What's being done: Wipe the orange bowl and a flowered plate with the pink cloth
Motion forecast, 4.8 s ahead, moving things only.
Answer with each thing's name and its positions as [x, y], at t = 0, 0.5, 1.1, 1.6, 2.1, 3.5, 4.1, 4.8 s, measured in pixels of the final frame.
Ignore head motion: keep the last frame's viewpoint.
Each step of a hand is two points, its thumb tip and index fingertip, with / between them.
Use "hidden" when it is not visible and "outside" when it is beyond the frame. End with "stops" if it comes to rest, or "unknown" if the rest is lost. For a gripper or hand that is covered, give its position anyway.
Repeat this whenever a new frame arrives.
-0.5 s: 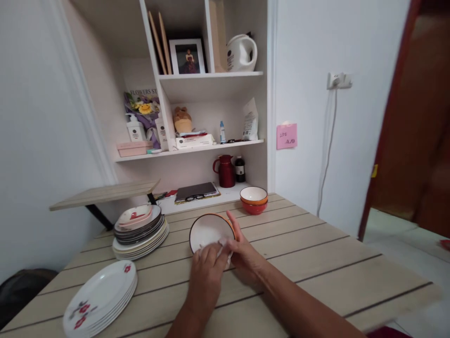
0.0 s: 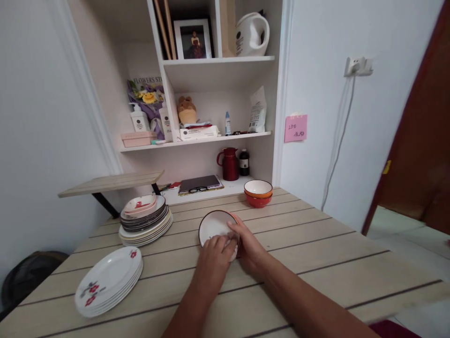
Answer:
pale pink cloth: [231, 243] [229, 247] [222, 236] [235, 248] [235, 249] [211, 237] [215, 247] [221, 252]
left hand: [229, 250]/[236, 239] [228, 253]/[234, 246] [226, 247]/[230, 239] [235, 254]/[237, 246] [237, 257]/[235, 250] [204, 232]/[204, 220] [212, 237]/[204, 220] [203, 231]/[205, 223]
right hand: [227, 221]/[224, 213] [230, 220]/[226, 214] [220, 237]/[223, 210] [228, 226]/[227, 214] [230, 226]/[230, 215] [222, 227]/[229, 213] [207, 271]/[203, 230] [221, 266]/[213, 264]

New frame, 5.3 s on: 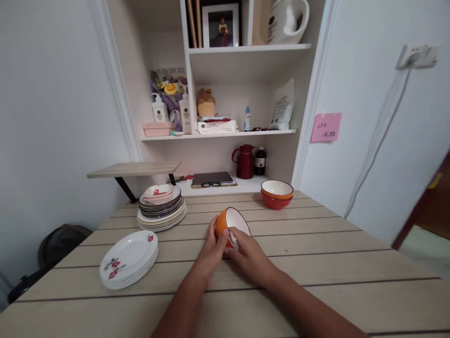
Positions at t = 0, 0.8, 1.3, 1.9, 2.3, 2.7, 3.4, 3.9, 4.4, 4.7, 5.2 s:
orange bowl with white interior: [233, 230] [221, 235] [228, 230] [227, 232] [228, 231] [228, 229] [230, 231] [228, 232] [230, 232] stops
pale pink cloth: [233, 240] [225, 251] [229, 245] [235, 251] [231, 247] [232, 245] [233, 246] [235, 250] [232, 251] [236, 241] [237, 241]
left hand: [226, 227]/[220, 216] [211, 223]/[211, 218] [222, 230]/[212, 213] [220, 225]/[216, 214] unknown
right hand: [226, 248]/[225, 244] [224, 254]/[219, 261] [225, 255]/[221, 251] [234, 257]/[225, 252] [231, 257]/[223, 247] [227, 256]/[223, 247] [230, 258]/[223, 245] [239, 258]/[225, 253] [232, 259]/[223, 254] [229, 250]/[224, 243] [231, 251]/[227, 245]

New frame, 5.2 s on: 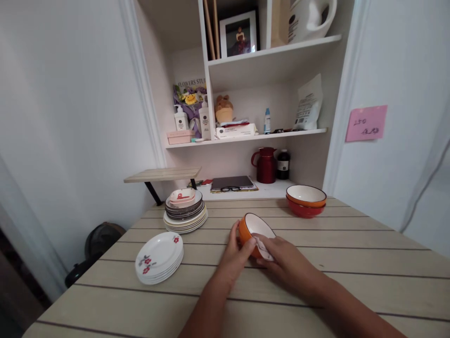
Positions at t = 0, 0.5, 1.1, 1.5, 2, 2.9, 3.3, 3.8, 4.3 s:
pale pink cloth: [263, 249] [263, 258] stops
left hand: [255, 239]/[239, 222] [254, 244]/[242, 222] [246, 232]/[234, 222] [245, 235]/[241, 223] [247, 232]/[246, 223] [253, 237]/[236, 222] [246, 232]/[244, 223] [247, 233]/[238, 223] [250, 234]/[238, 222]
right hand: [257, 259]/[252, 252] [258, 269]/[257, 265] [258, 268]/[258, 266] [261, 272]/[258, 267] [262, 273]/[247, 247] [266, 269]/[254, 264] [259, 273]/[245, 248] [260, 274]/[245, 252] [261, 272]/[244, 254]

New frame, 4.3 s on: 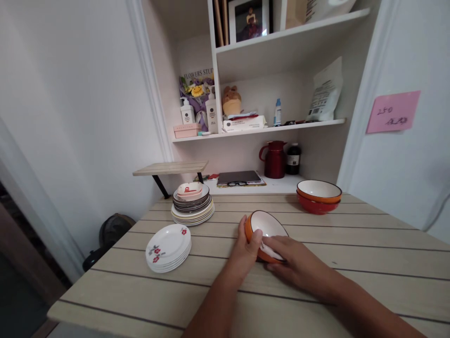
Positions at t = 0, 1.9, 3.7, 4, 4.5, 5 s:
pale pink cloth: [271, 250] [276, 239] [275, 249] [275, 249] [275, 247] [271, 246]
right hand: [270, 266]/[253, 247] [264, 249]/[259, 237] [271, 264]/[256, 249] [272, 266]/[255, 248] [266, 263]/[258, 251] [268, 264]/[258, 254]

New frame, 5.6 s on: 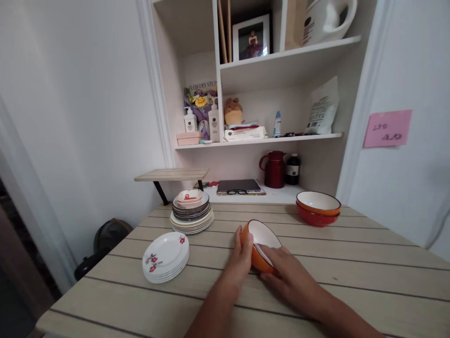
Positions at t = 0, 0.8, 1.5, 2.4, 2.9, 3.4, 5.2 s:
pale pink cloth: [264, 254] [264, 258] [266, 259] [270, 258] [263, 262] [266, 265] [270, 267]
left hand: [247, 233]/[241, 227] [241, 230]/[241, 225] [254, 237]/[249, 224] [261, 244]/[243, 226] [257, 251]/[247, 223] [256, 241]/[249, 225] [258, 246]/[249, 227]
right hand: [264, 275]/[250, 255] [268, 275]/[250, 253] [280, 279]/[260, 267] [262, 268]/[257, 264] [276, 276]/[253, 265] [271, 278]/[257, 270] [266, 280]/[255, 269]

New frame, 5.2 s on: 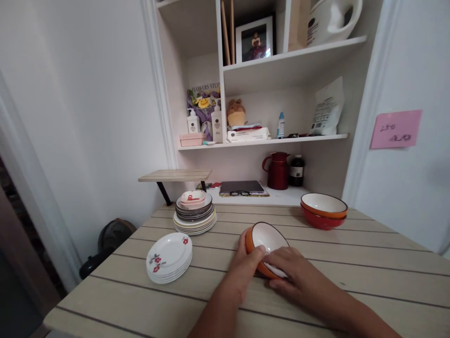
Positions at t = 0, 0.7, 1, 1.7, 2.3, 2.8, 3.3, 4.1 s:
right hand: [271, 282]/[260, 270] [277, 281]/[262, 273] [277, 282]/[259, 271] [283, 284]/[262, 273] [275, 280]/[257, 268] [287, 291]/[258, 270] [266, 276]/[253, 259] [277, 278]/[260, 265]

